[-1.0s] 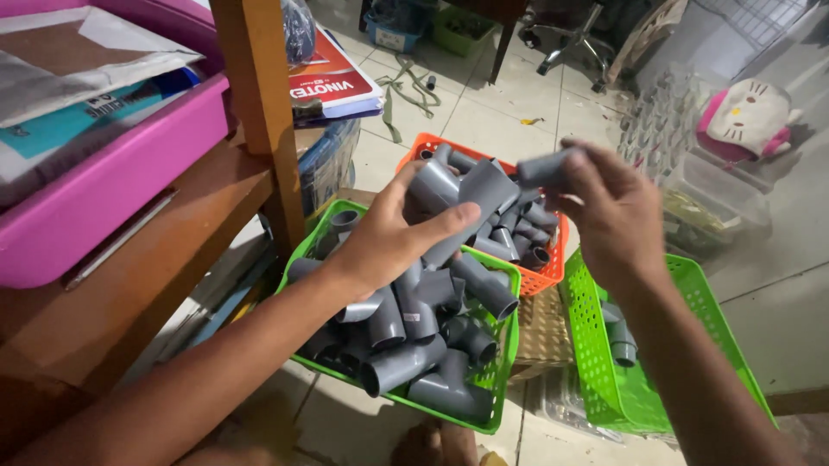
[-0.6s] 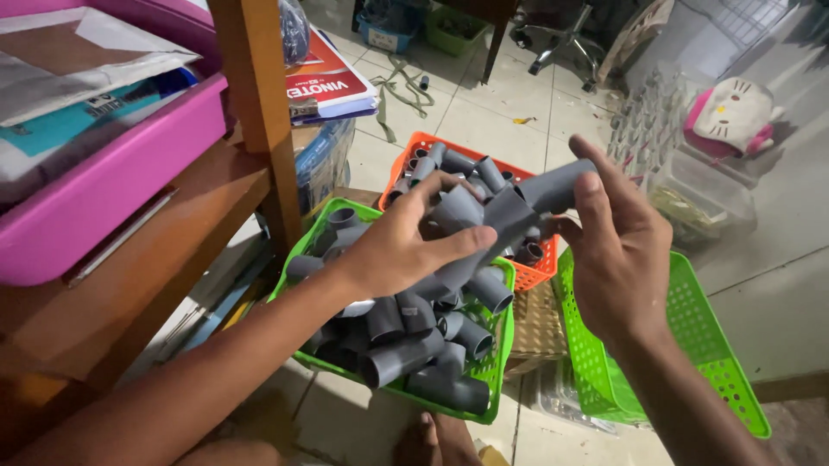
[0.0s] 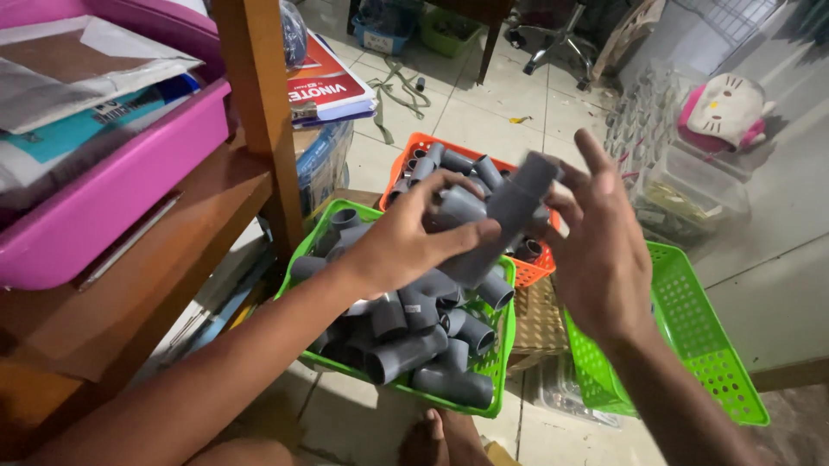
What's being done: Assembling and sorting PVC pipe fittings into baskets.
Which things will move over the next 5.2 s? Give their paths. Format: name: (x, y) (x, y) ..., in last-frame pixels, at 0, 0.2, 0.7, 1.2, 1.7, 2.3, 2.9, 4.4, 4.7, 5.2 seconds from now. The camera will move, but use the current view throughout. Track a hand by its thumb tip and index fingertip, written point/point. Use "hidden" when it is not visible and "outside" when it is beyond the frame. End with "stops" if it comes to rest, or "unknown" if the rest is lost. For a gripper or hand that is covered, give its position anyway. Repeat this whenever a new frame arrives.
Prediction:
gray PVC tee fitting: (487, 232) (461, 206) (470, 202) (470, 214) (475, 223) (489, 253) (472, 226) (456, 229) (459, 229) (464, 234)
short gray PVC pipe piece: (534, 177) (478, 138) (488, 145) (509, 179) (533, 218) (539, 275) (498, 280) (417, 288) stops
short gray PVC pipe piece: hidden hidden hidden hidden hidden (543, 164) (547, 188) (504, 261) (503, 264) (504, 275)
left hand: (489, 229)/(479, 199) (468, 206)/(461, 166) (471, 218)/(457, 182) (481, 241)/(454, 207) (485, 225)/(480, 207) (495, 254)/(482, 231) (482, 207)/(466, 195) (492, 237)/(475, 214) (493, 241)/(477, 217) (495, 248)/(478, 222)
right hand: (599, 177)/(574, 134) (524, 209)/(522, 195) (503, 251)/(507, 233) (508, 224)/(504, 225) (505, 243)/(506, 228) (576, 136)/(552, 143) (575, 178)/(556, 164) (501, 245)/(505, 233) (497, 245)/(501, 231) (533, 179)/(525, 152)

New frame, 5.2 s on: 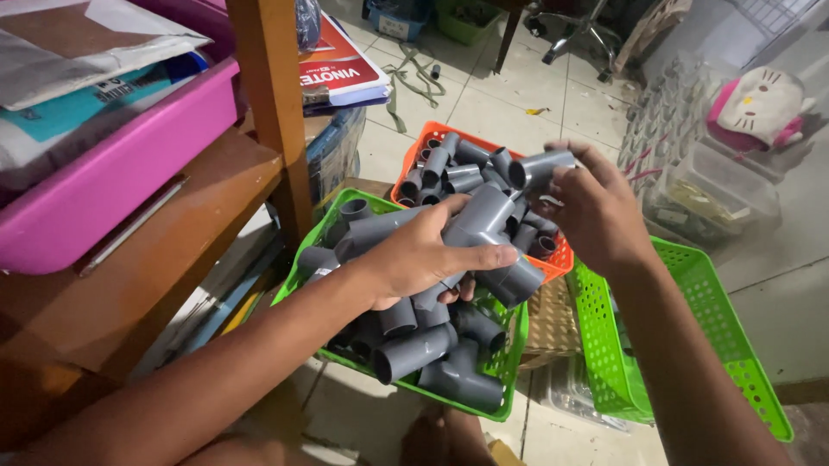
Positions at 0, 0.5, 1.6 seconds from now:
gray PVC tee fitting: (479, 236) (482, 241) (543, 226)
short gray PVC pipe piece: (429, 298) (427, 298) (521, 274)
short gray PVC pipe piece: (521, 281) (525, 298) (584, 240)
short gray PVC pipe piece: (541, 170) (531, 192) (569, 163)
left hand: (513, 254)/(494, 222) (520, 262)/(507, 235) (488, 197)/(515, 195)
right hand: (553, 178)/(546, 148) (537, 204)/(524, 157) (523, 289)/(544, 172)

